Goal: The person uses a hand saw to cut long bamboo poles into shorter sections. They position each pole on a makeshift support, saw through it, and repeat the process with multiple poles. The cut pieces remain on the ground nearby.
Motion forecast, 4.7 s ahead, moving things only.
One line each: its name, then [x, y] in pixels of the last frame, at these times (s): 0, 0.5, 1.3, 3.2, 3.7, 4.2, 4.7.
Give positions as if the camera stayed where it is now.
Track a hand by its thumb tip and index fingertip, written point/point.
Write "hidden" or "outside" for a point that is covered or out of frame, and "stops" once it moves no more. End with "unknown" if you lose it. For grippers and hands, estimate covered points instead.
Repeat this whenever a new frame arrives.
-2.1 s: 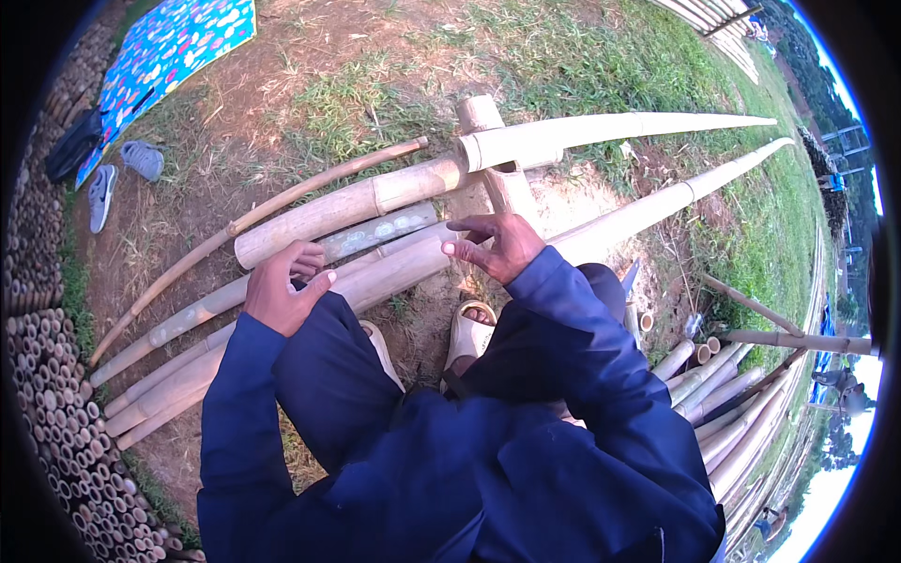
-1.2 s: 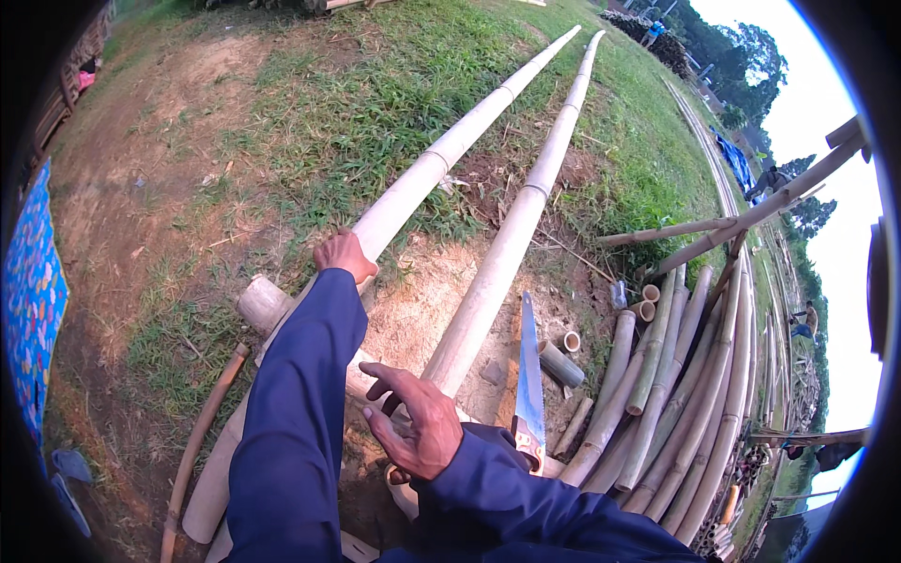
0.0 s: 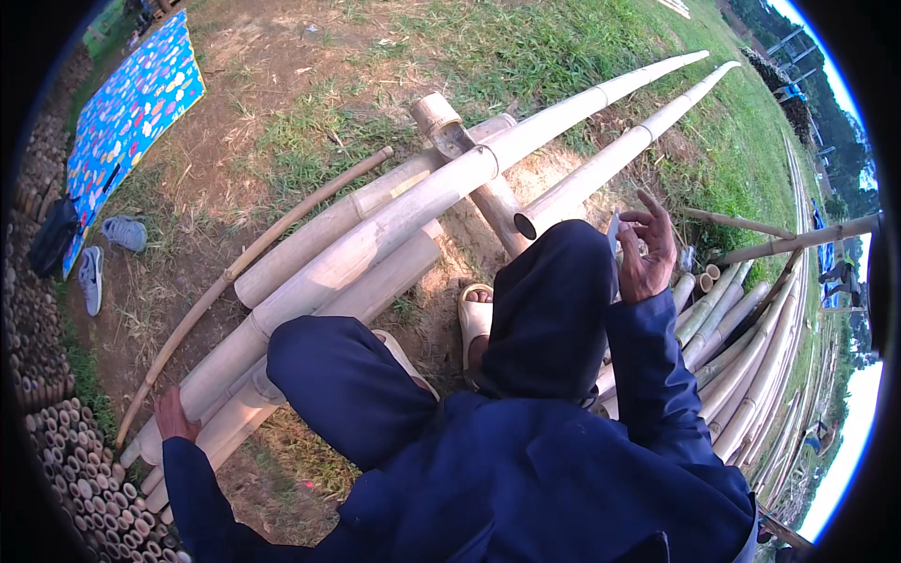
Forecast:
long thick bamboo pole: [472, 169] [458, 180] [463, 177] [469, 127] stops
thin brown bamboo stick: [228, 277] [228, 277] [228, 277] [233, 246] [220, 250] [236, 280] [224, 286]
left hand: [196, 421]/[174, 387] [177, 387]/[155, 349] [449, 214]/[430, 187] [271, 206]/[263, 184] [288, 213]/[295, 189] [290, 274]/[270, 262] [270, 278]/[255, 267]
right hand: [626, 226]/[641, 192] [573, 248]/[583, 218] [607, 240]/[611, 221] [574, 232]/[580, 213] [462, 151]/[435, 106] [468, 176]/[461, 168] [442, 186]/[440, 168]

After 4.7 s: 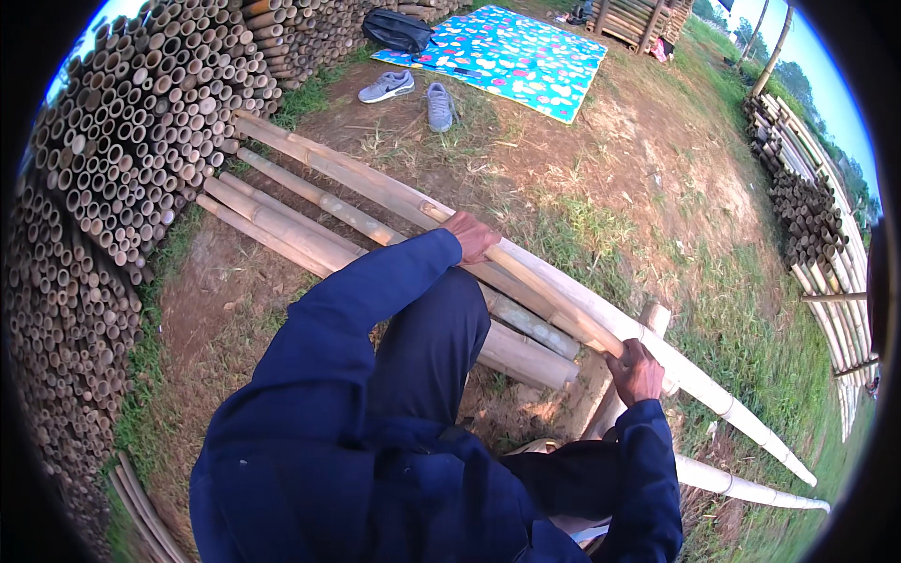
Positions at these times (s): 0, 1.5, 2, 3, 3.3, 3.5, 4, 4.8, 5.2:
thin brown bamboo stick: [448, 220] [450, 217] [463, 223] [469, 225] [505, 250] [510, 252] [536, 262] [576, 288] [574, 282]
hand saw with orange handle: hidden hidden hidden hidden [644, 505] [644, 505] [603, 526] outside [747, 514]
left hand: [483, 259]/[486, 242] [513, 270]/[519, 235] [505, 268]/[513, 238] [562, 317]/[573, 291] [558, 314]/[570, 286] [554, 311]/[572, 277] [549, 306]/[567, 272] [555, 293]/[576, 264] [551, 292]/[569, 265]
right hand: [616, 356]/[627, 347] [617, 340]/[625, 316] [602, 333]/[608, 314] [610, 337]/[621, 315] [682, 436]/[695, 428] [596, 536]/[602, 539] [538, 526]/[551, 530] outside [675, 533]/[679, 535]

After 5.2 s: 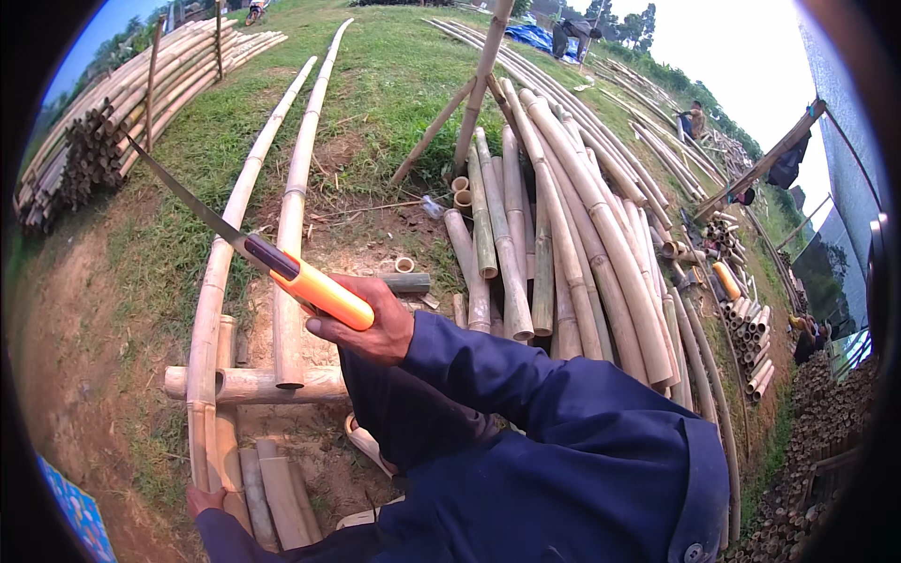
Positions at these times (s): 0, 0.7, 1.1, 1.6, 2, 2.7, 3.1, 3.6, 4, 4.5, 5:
thin brown bamboo stick: [201, 479] [216, 506] [217, 548] [221, 556] [219, 551] [218, 539] [219, 546] [218, 558] [220, 562] outside [162, 561]
hand saw with orange handle: [251, 246] [174, 378] [190, 400] [205, 406] [215, 397] [220, 401] [192, 397] [185, 402] [186, 397] [185, 403] [182, 408]
left hand: [223, 494]/[193, 487] [237, 504]/[205, 499] [232, 494]/[204, 492] [235, 496]/[208, 494] [238, 499]/[209, 496] [241, 499]/[212, 498] [240, 497]/[210, 493] [232, 494]/[199, 488] [234, 490]/[198, 485] [203, 473]/[176, 474] [233, 471]/[206, 464]
right hand: [311, 327]/[314, 310] [234, 412]/[235, 399] [267, 405]/[266, 399] [291, 409]/[284, 400] [298, 412]/[296, 406] [296, 417]/[287, 410] [265, 413]/[262, 407] [259, 408]/[262, 404] [256, 402]/[258, 398] [247, 403]/[248, 402] [250, 413]/[251, 408]

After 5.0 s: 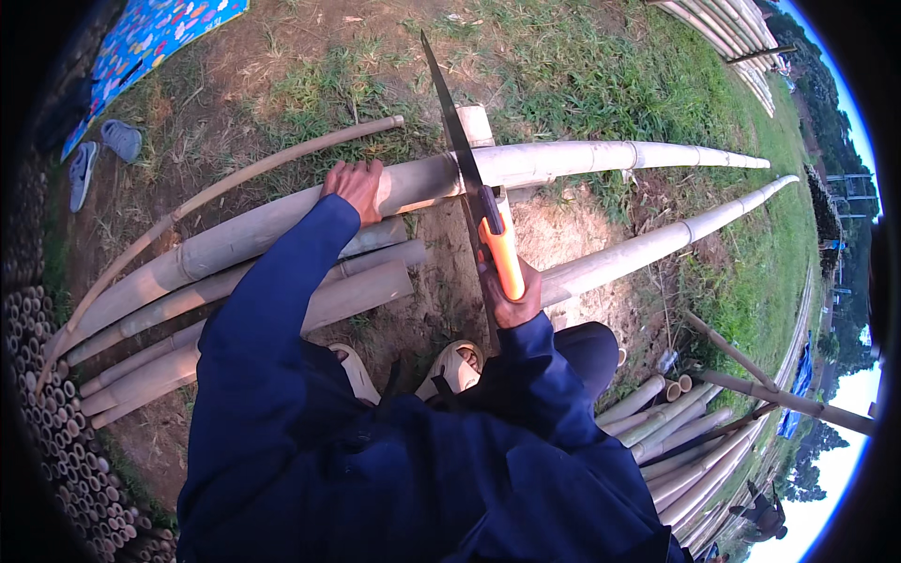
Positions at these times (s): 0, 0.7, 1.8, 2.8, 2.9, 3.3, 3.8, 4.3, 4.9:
hand saw with orange handle: [473, 180] [472, 276] [443, 155] [451, 163] [450, 173] [449, 162] [458, 176] [449, 188] [458, 204]
left hand: [372, 213]/[370, 174] [352, 220]/[347, 179] [380, 215]/[359, 169] [374, 211]/[357, 175] [373, 211]/[356, 174] [377, 211]/[361, 175] [373, 211]/[360, 173] [369, 215]/[355, 175] [366, 213]/[352, 173]
right hand: [480, 267]/[484, 264] [484, 365]/[487, 338] [452, 241]/[463, 223] [460, 239]/[463, 240] [466, 270]/[468, 268] [462, 260]/[466, 266] [465, 272]/[469, 277] [455, 280]/[466, 286] [470, 307]/[475, 308]

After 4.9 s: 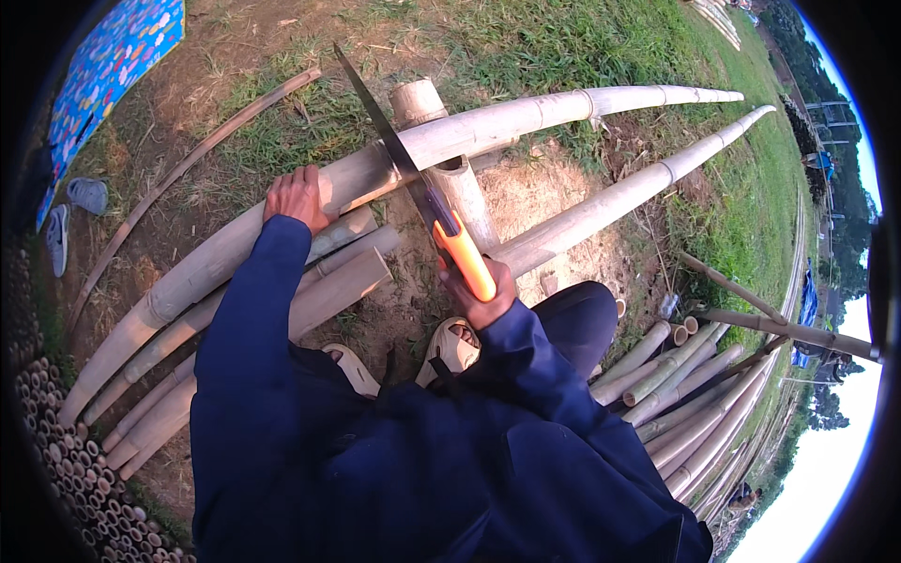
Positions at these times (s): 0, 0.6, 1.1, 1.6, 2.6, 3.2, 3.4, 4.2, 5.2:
hand saw with orange handle: [415, 183] [450, 259] [456, 263] [452, 267] [451, 254] [409, 166] [433, 224] [410, 180] [402, 171]
right hand: [447, 286]/[453, 285] [485, 352]/[483, 337] [487, 359]/[485, 339] [493, 373]/[489, 359] [485, 347]/[486, 342] [441, 274]/[449, 278] [466, 317]/[471, 315] [444, 272]/[455, 282] [434, 261]/[447, 270]

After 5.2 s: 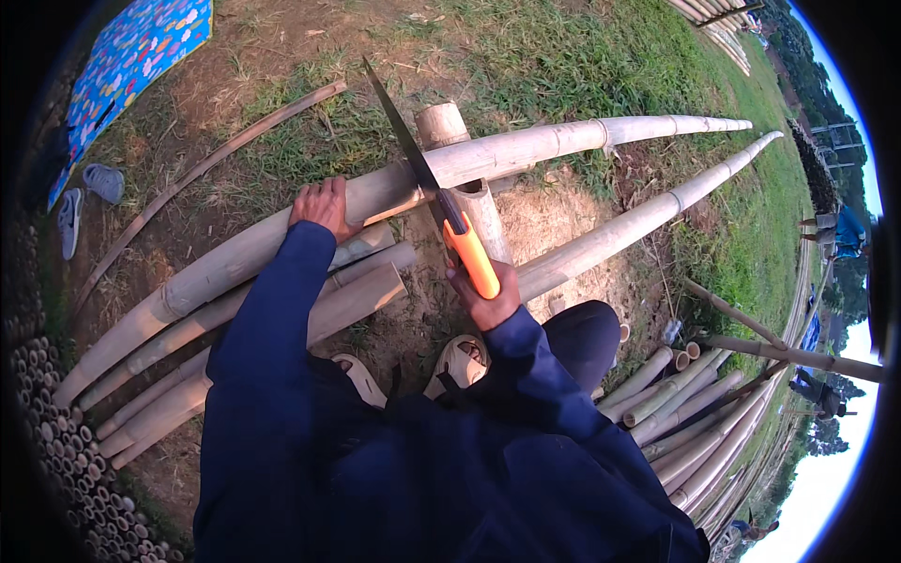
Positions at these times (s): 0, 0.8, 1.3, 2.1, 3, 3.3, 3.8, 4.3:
hand saw with orange handle: [427, 183] [455, 231] [448, 220] [472, 272] [426, 167] [421, 179] [422, 170] [468, 257]
left hand: [355, 214]/[334, 178] [356, 220]/[336, 182] [355, 217]/[336, 180] [356, 221]/[337, 183] [230, 388]/[225, 382] [244, 312]/[238, 298] [316, 235]/[287, 185] [314, 247]/[285, 212]
right hand: [452, 271]/[464, 281] [483, 318]/[485, 314] [477, 311]/[477, 309] [503, 371]/[503, 359] [454, 244]/[460, 252] [457, 244]/[465, 242] [449, 241]/[455, 228] [495, 355]/[497, 332]

